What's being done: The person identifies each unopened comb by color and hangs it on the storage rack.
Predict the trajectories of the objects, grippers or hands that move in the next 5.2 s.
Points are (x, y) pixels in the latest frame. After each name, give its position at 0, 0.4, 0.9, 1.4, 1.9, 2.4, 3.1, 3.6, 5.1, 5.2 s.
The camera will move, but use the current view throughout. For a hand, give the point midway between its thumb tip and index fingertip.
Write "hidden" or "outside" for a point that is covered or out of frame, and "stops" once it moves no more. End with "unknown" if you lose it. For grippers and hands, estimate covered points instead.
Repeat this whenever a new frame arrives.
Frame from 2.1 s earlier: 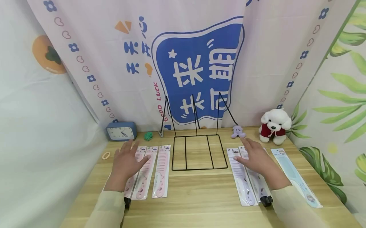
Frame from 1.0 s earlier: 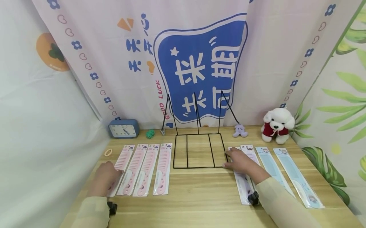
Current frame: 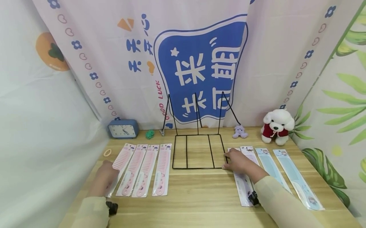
pink packaged comb: (120, 169) (116, 161) (132, 149) (147, 152) (149, 151) (153, 143) (165, 124) (170, 119) stops
left hand: (108, 166) (105, 158) (126, 151) (138, 155) (141, 153) (144, 144) (155, 125) (163, 125) stops

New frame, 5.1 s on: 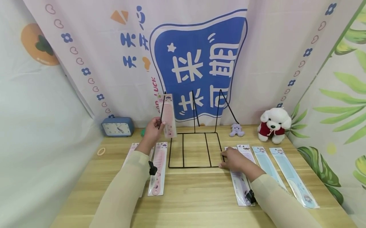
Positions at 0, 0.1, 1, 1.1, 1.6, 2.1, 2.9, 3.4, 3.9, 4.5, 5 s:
pink packaged comb: (131, 151) (131, 151) (128, 170) (126, 170) (122, 167) (125, 152) (144, 152) (146, 151) (157, 131) (163, 124) (167, 119)
left hand: (159, 121) (157, 122) (119, 165) (117, 167) (114, 162) (118, 151) (135, 153) (137, 151) (148, 129) (153, 125) (157, 124)

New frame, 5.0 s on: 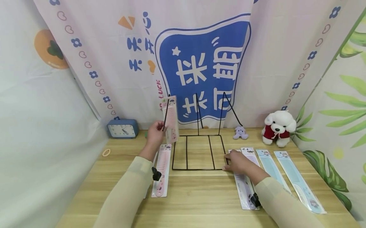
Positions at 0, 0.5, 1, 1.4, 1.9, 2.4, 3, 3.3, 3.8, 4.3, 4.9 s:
pink packaged comb: (144, 175) (144, 175) (144, 175) (140, 175) (139, 172) (133, 169) (140, 155) (146, 158) (151, 157) (153, 155) (158, 143)
left hand: (161, 125) (161, 126) (147, 145) (141, 164) (136, 167) (124, 161) (133, 154) (139, 157) (143, 156) (146, 154) (150, 144)

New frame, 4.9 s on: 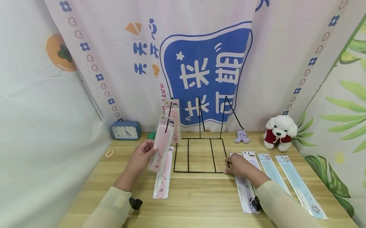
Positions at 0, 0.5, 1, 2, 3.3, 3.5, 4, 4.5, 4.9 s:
pink packaged comb: (161, 144) (168, 131) (171, 127) (173, 124) stops
pink packaged comb: (163, 174) (163, 174) (163, 174) (163, 174) (164, 172) (163, 172) (155, 171) (147, 167) (143, 156)
left hand: (152, 145) (159, 134) (161, 131) (163, 132) (160, 159) (158, 162) (147, 163) (139, 158) (137, 148)

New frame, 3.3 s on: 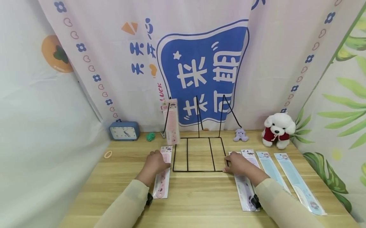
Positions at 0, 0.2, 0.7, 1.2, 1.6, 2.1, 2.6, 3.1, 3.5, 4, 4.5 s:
pink packaged comb: (163, 172) (162, 172) (154, 172) (146, 168) (142, 156) (148, 160) (155, 157) (156, 156) (156, 155) (161, 141) (167, 132)
left hand: (159, 159) (157, 162) (146, 163) (138, 158) (136, 149) (140, 156) (147, 154) (148, 153) (148, 151) (153, 138) (158, 129)

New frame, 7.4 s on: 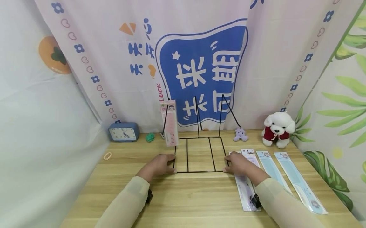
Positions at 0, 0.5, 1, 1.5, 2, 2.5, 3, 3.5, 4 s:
blue packaged comb: (299, 181) (299, 181) (299, 181) (299, 181) (299, 181) (299, 177) (299, 172) (291, 150) (263, 140)
right hand: (219, 163) (219, 163) (221, 158) (273, 152) (292, 169) unknown

